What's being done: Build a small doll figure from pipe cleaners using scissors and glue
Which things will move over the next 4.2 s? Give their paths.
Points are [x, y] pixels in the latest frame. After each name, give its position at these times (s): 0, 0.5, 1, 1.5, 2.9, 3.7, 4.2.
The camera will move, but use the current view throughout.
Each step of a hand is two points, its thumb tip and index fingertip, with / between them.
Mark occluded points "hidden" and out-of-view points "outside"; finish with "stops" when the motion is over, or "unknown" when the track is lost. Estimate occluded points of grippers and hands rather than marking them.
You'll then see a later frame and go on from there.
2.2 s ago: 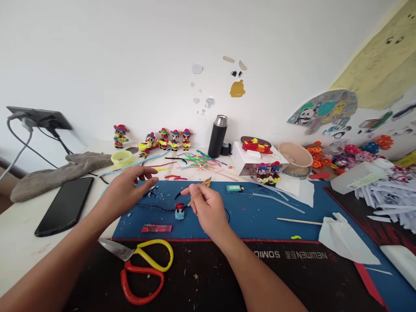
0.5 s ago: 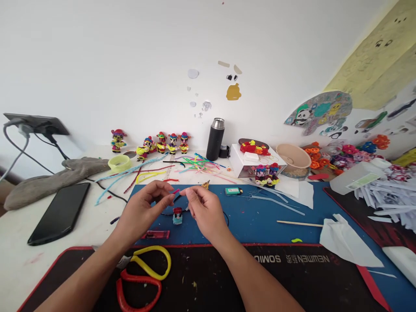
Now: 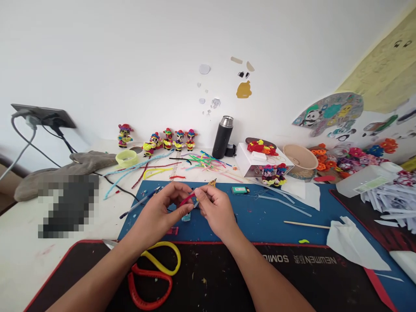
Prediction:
short magenta pipe cleaner piece: [187, 199] [182, 193] [172, 182] [186, 192] [166, 172] [167, 173] [173, 179]
pink-red lighter: [172, 231] [172, 231] [172, 231] [172, 231] [160, 231] [161, 220] [180, 207]
left hand: [194, 203]/[191, 193] [189, 192]/[186, 192] [180, 183]/[177, 191] [187, 195]/[185, 192] [167, 177]/[166, 180] [169, 176]/[166, 182] [177, 184]/[173, 190]
right hand: [194, 188]/[193, 198] [191, 191]/[189, 200] [189, 194]/[185, 201] [192, 190]/[189, 196] [161, 233]/[163, 227] [162, 224]/[163, 226] [180, 201]/[179, 210]

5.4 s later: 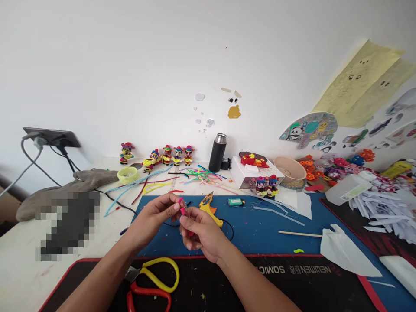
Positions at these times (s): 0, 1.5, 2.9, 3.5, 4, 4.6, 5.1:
short magenta pipe cleaner piece: [180, 200] [186, 198] [189, 203] [191, 206] [190, 206] [189, 205] [187, 205]
pink-red lighter: [185, 218] [195, 207] stops
left hand: [182, 203]/[181, 207] [183, 203]/[182, 201] [185, 208]/[184, 207] [191, 209]/[187, 209] [188, 208]/[184, 208] [191, 207]/[185, 208] [188, 205]/[181, 208]
right hand: [180, 216]/[183, 220] [190, 199]/[195, 216] [188, 205]/[196, 218] [186, 209]/[192, 221] [187, 210]/[193, 222] [186, 210]/[193, 222] [188, 205]/[197, 219]

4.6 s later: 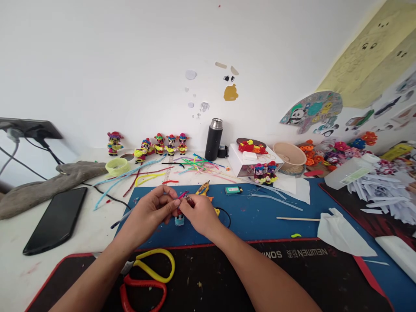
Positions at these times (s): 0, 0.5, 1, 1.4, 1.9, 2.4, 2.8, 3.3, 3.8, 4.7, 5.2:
pink-red lighter: [188, 200] [190, 199] [189, 200] [185, 205] [194, 189] [195, 189] [196, 188] [196, 190] [195, 188] [187, 200] [188, 198]
left hand: [183, 198]/[177, 199] [179, 197]/[173, 199] [179, 201]/[176, 201] [175, 196]/[171, 197] [178, 195]/[172, 198] [181, 196]/[174, 199] [181, 195]/[179, 197] [182, 198]/[176, 207] [180, 194]/[172, 206] stops
right hand: [180, 201]/[187, 213] [181, 196]/[192, 209] [180, 200]/[188, 212] [171, 205]/[185, 215] [186, 186]/[188, 194] [186, 188]/[188, 193] [188, 187]/[191, 195] [187, 188]/[193, 198] [186, 187]/[188, 196] [176, 197]/[192, 210] [179, 196]/[192, 210]

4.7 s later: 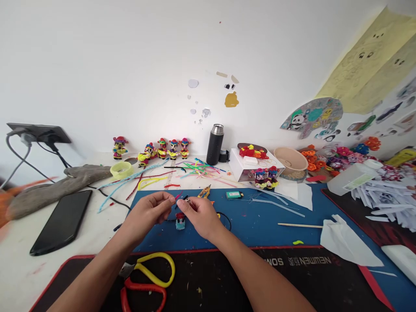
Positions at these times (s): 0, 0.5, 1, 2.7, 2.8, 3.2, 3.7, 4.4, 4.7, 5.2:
short magenta pipe cleaner piece: [178, 197] [179, 200] [181, 202] [182, 204] [182, 203] [182, 204] [180, 208] [179, 216] stops
pink-red lighter: [188, 204] [189, 202] [191, 198] [195, 194] [194, 193] [194, 194] [191, 198] [188, 203] [186, 206] [187, 206]
long orange pipe cleaners: [20, 189] [20, 189] [20, 189] [94, 214] [98, 209] [115, 193] [193, 156] [183, 168] stops
long light blue pipe cleaners: [123, 183] [123, 183] [123, 183] [123, 183] [123, 183] [123, 183] [123, 183] [123, 183] [123, 183] [133, 180]
left hand: [180, 197]/[173, 207] [180, 198]/[175, 209] [183, 200]/[177, 212] [101, 213]/[90, 228] unknown
right hand: [178, 200]/[193, 214] [181, 200]/[193, 214] [180, 199]/[187, 206] [187, 194]/[194, 200] [187, 195]/[193, 200] [186, 196]/[193, 201] [183, 200]/[188, 204] [179, 204]/[183, 207] [178, 207]/[181, 210] [178, 208]/[180, 210]

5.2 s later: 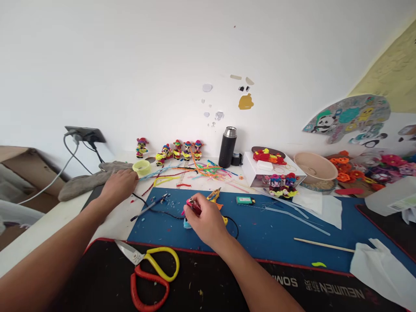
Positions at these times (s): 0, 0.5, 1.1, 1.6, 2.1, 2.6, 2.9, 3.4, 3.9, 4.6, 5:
short magenta pipe cleaner piece: [183, 212] [181, 213] [180, 214] [179, 214] [181, 210] [183, 206] [186, 206] [185, 201] [187, 202] [180, 186] [181, 191]
pink-red lighter: [193, 206] [190, 207] [188, 208] [188, 207] [192, 201] [195, 202] [196, 200] [195, 197] [200, 195] [188, 206] [192, 206]
long light blue pipe cleaners: [146, 177] [143, 160] [203, 160] [203, 168] stops
left hand: [136, 179]/[135, 181] [130, 169]/[130, 167] [188, 152]/[189, 155] [190, 168]/[188, 161] [186, 194]/[183, 192] [187, 197]/[185, 205] [188, 202]/[185, 212] [188, 200]/[183, 210] [189, 205]/[185, 213] [181, 190]/[179, 195] [184, 194]/[179, 202]
right hand: [184, 206]/[187, 209] [183, 208]/[186, 209] [181, 209]/[184, 208] [181, 208]/[183, 206] [182, 203]/[188, 206] [186, 202]/[192, 207] [187, 201]/[193, 206] [186, 196]/[189, 201] [190, 194]/[192, 200] [184, 199]/[186, 211] [182, 202]/[190, 218]

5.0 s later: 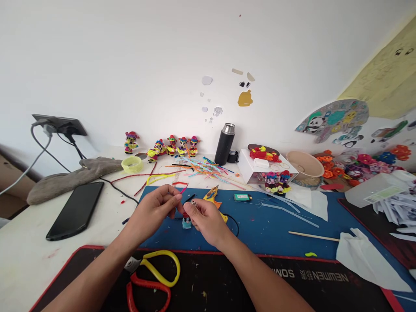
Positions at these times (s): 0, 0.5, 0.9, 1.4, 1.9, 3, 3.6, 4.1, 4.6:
short magenta pipe cleaner piece: [183, 191] [186, 197] [188, 201] [188, 201] [187, 202] [184, 199] [189, 205] [188, 200] [185, 197]
pink-red lighter: [194, 206] [195, 206] [195, 209] [195, 208] [195, 208] [195, 201] [204, 194] [204, 193] [195, 203]
left hand: [187, 194]/[180, 202] [188, 200]/[180, 208] [189, 203]/[182, 210] [190, 204]/[183, 211] [191, 206]/[184, 213] [185, 201]/[178, 208] [191, 208]/[184, 216] [189, 201]/[182, 213] [187, 201]/[179, 210]
right hand: [184, 202]/[192, 218] [185, 205]/[197, 218] [186, 208]/[195, 220] [187, 208]/[195, 219] [186, 209]/[196, 219] [186, 200]/[190, 207] [194, 194]/[195, 200] [197, 190]/[197, 199] [184, 202]/[193, 214]

